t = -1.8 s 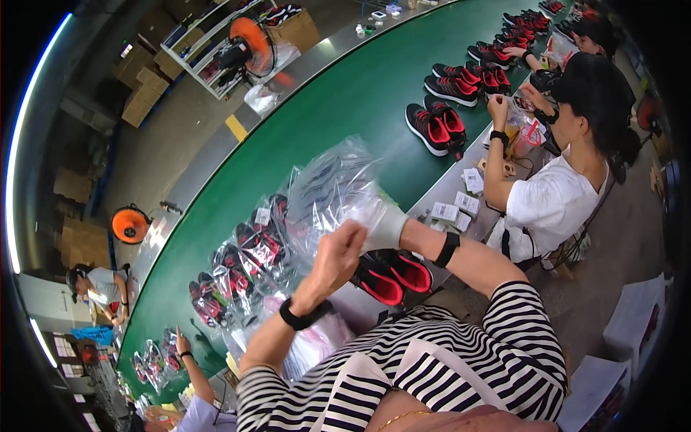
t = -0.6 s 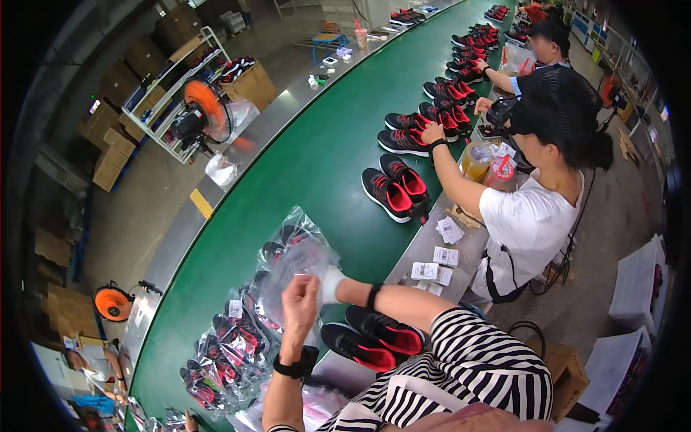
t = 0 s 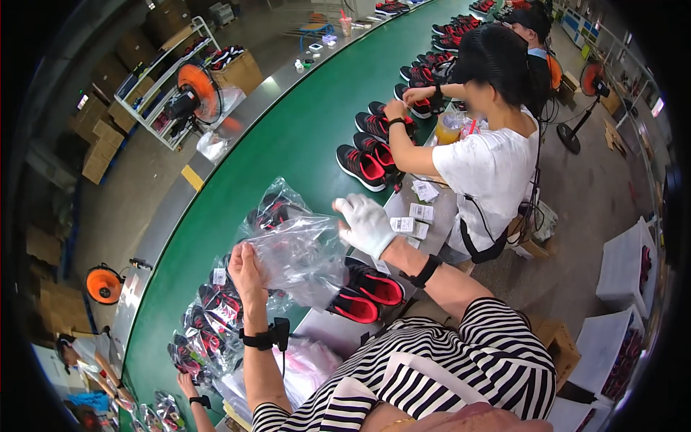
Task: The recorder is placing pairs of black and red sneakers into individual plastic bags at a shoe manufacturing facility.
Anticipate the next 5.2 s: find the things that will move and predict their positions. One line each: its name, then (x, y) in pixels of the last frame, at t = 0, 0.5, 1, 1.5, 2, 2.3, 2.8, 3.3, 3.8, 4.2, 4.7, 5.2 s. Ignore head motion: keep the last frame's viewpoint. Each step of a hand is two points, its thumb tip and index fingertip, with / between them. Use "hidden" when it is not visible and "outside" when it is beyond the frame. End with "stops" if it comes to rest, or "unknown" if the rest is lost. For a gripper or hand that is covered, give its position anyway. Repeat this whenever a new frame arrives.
pair of black and red sneakers: (367, 162) (367, 162) (367, 162) (367, 162) (367, 162) (367, 162) (339, 169) (317, 230) (291, 286) (299, 254) (279, 211) (282, 191)
clear plastic bag: (300, 257) (334, 256) (299, 260) (282, 269) (279, 269) (282, 245) (277, 242) (274, 267) (255, 245) (304, 258) (286, 221) (283, 189)
left hand: (246, 243)/(254, 248) (339, 306)/(332, 304) (260, 245)/(267, 251) (228, 243)/(242, 251) (234, 236)/(242, 247) (241, 222)/(249, 233) (237, 221)/(244, 230) (240, 219)/(247, 223) (306, 188)/(307, 183) (358, 280)/(360, 273) (360, 225)/(353, 223) (292, 222)/(296, 223)
right hand: (339, 229)/(342, 217) (318, 222)/(308, 224) (312, 281)/(313, 277) (343, 231)/(339, 232) (345, 238)/(349, 226) (352, 217)/(357, 195) (356, 212)/(364, 201) (397, 212)/(381, 209) (332, 299)/(335, 277) (330, 299)/(336, 283) (333, 259)/(334, 257) (313, 254)/(313, 260)

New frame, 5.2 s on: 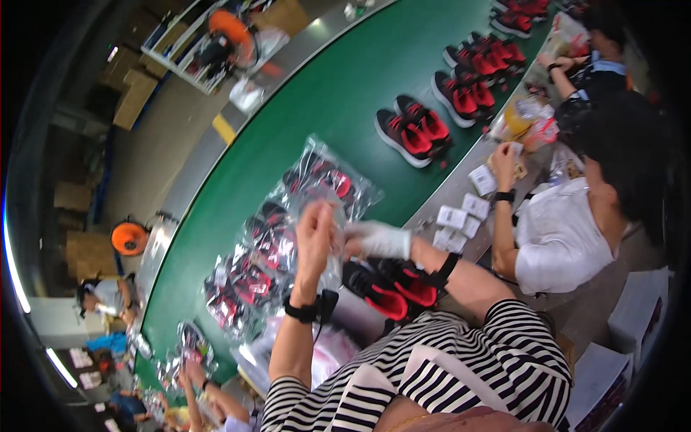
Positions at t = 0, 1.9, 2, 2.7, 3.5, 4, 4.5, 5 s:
pair of black and red sneakers: (412, 130) (405, 139) (407, 140) (405, 167) (386, 261) (366, 221) (362, 205) (332, 175)
clear plastic bag: (322, 232) (377, 208) (381, 202) (338, 177) (337, 201) (362, 211) (363, 212) (337, 176)
left hand: (330, 208)/(335, 208) (339, 178)/(346, 159) (345, 176)/(352, 156) (312, 152)/(314, 156) (397, 200)/(399, 196) (387, 256)/(386, 256) (440, 232)/(441, 227) (376, 252)/(369, 240)
right hand: (350, 243)/(349, 247) (416, 172)/(421, 153) (417, 179)/(421, 160) (480, 173)/(463, 167) (405, 303)/(413, 282) (387, 258)/(391, 249) (380, 238)/(383, 223) (364, 234)/(358, 220)

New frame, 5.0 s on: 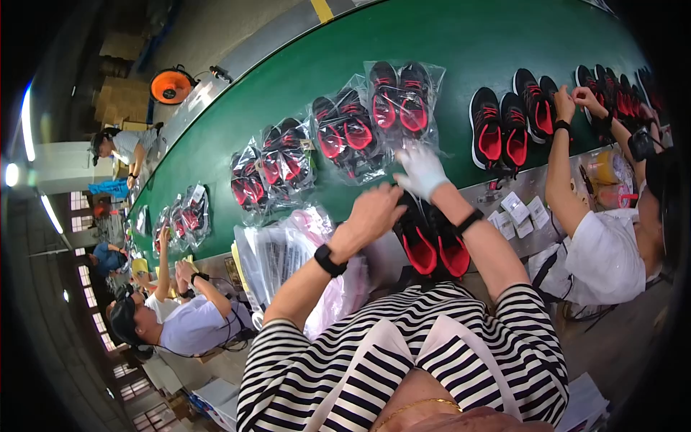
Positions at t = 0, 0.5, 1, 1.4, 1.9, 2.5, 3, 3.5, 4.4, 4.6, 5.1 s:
pair of black and red sneakers: (432, 238) (432, 238) (432, 238) (432, 238) (432, 238) (432, 238) (432, 238) (432, 238) (459, 173) (457, 130) (396, 184)
clear plastic bag: hidden hidden hidden hidden (453, 371) (480, 406) (473, 403) (351, 332) (296, 212) (294, 192) (298, 145)
left hand: (403, 202)/(402, 186) (420, 258)/(423, 249) (458, 330)/(464, 325) (458, 335)/(455, 334) (450, 361)/(446, 357) (473, 394)/(479, 392) (450, 402)/(458, 404) (336, 326)/(343, 319) (275, 170)/(280, 166) (267, 139)/(284, 141) (275, 125)/(284, 121)
right hand: (399, 176)/(401, 159) (490, 310)/(489, 309) (435, 392)/(431, 390) (465, 405)/(463, 402) (469, 356)/(464, 358) (472, 413)/(469, 412) (449, 412)/(452, 411) (411, 349)/(428, 335) (511, 256)/(503, 230) (493, 237)/(487, 214) (400, 260)/(424, 241)

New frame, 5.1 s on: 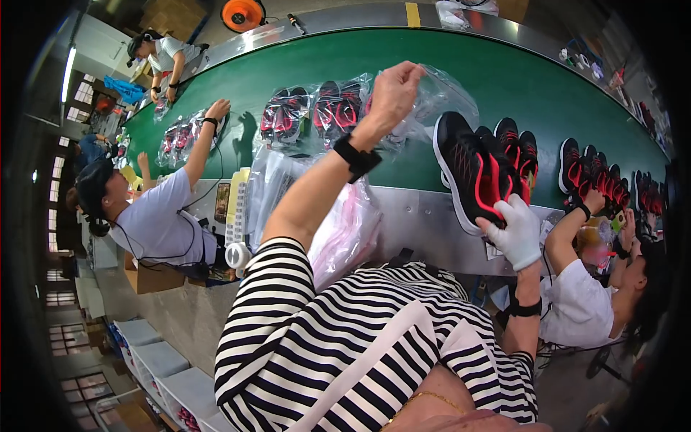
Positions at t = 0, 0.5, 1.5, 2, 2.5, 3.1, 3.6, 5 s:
pair of black and red sneakers: (475, 173) (496, 155) (452, 150) (434, 138) (436, 136) (445, 70) (411, 82) (395, 77)
clear plastic bag: (434, 105) (435, 124) (428, 106) (436, 117) (438, 122) (444, 71) (413, 83) (396, 77)
left hand: (428, 80)/(431, 82) (447, 67)/(455, 81) (469, 156)/(474, 153) (393, 138)/(409, 131) (462, 162)/(468, 157) (458, 147)/(466, 140) (370, 133)/(370, 121) (320, 231)/(325, 228)
right hand: (481, 222)/(500, 214) (544, 219)/(531, 201) (457, 185)/(471, 173) (432, 165)/(449, 158) (440, 172)/(452, 160) (447, 85)/(468, 87) (411, 117)/(406, 105) (367, 235)/(361, 224)

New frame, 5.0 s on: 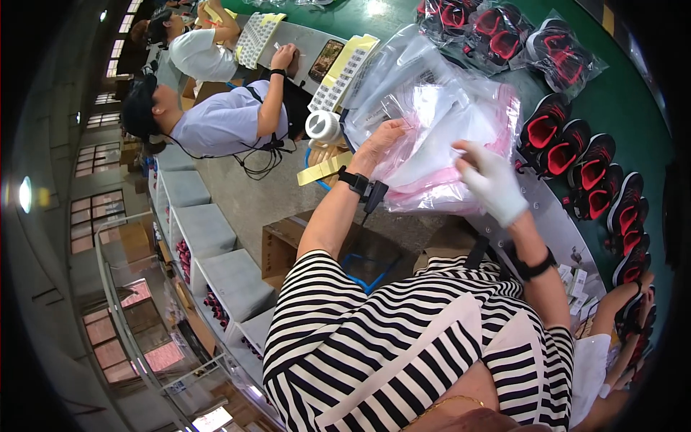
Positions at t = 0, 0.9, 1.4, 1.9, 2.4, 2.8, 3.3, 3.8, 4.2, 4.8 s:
pair of black and red sneakers: (554, 135) (554, 135) (554, 135) (554, 135) (544, 115) (552, 95) (621, 173) (637, 198) (560, 162) (541, 147)
clear printed plastic bag: (426, 130) (394, 96) (468, 73) (562, 94) (485, 33) (479, 47) (574, 59) (633, 73) (625, 160) (601, 123)
left hand: (412, 129)/(417, 128) (365, 78)/(373, 81) (427, 54)/(439, 50) (566, 74)/(562, 76) outside outside (596, 34)/(597, 39) unknown
right hand: (462, 165)/(460, 150) (456, 128)/(454, 117) (544, 122)/(547, 130) (536, 158)/(536, 145) (521, 137)/(531, 128) (555, 111)/(558, 113) (640, 241)/(645, 221) (598, 248)/(614, 241) (534, 208)/(553, 194) (486, 170)/(503, 158)

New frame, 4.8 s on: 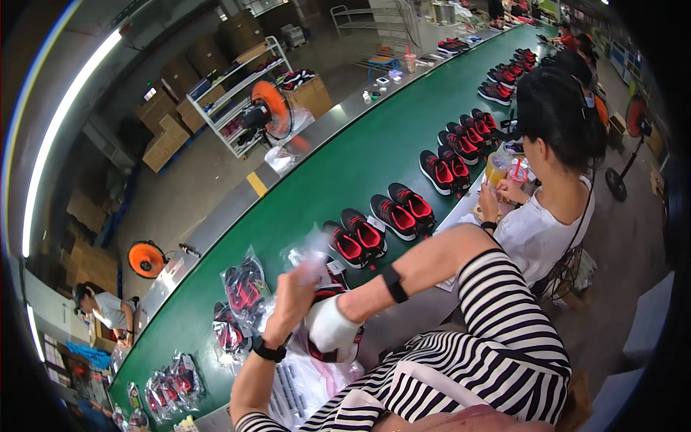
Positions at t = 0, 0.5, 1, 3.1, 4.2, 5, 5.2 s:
pair of black and red sneakers: (329, 313) (305, 296) (306, 290) (232, 303) stops
clear printed plastic bag: (313, 259) (302, 298) (303, 292) (234, 304) stops
pair of black and red sneakers: (355, 239) (355, 239) (355, 239) (319, 294) (346, 239) (367, 252) (337, 251)
clear printed plastic bag: hidden hidden hidden (229, 340) (247, 265) (304, 248) (318, 254)
left hand: (312, 272)/(313, 267) (322, 329)/(326, 315) (329, 307)/(324, 298) (199, 350)/(196, 345) (245, 255)/(247, 253) (345, 248)/(348, 237) (353, 283)/(353, 271)
right hand: (343, 354)/(340, 339) (318, 323)/(321, 312) (316, 326)/(310, 314) (319, 322)/(318, 316) (377, 216)/(368, 215) (351, 286)/(346, 270) (348, 297)/(346, 287)

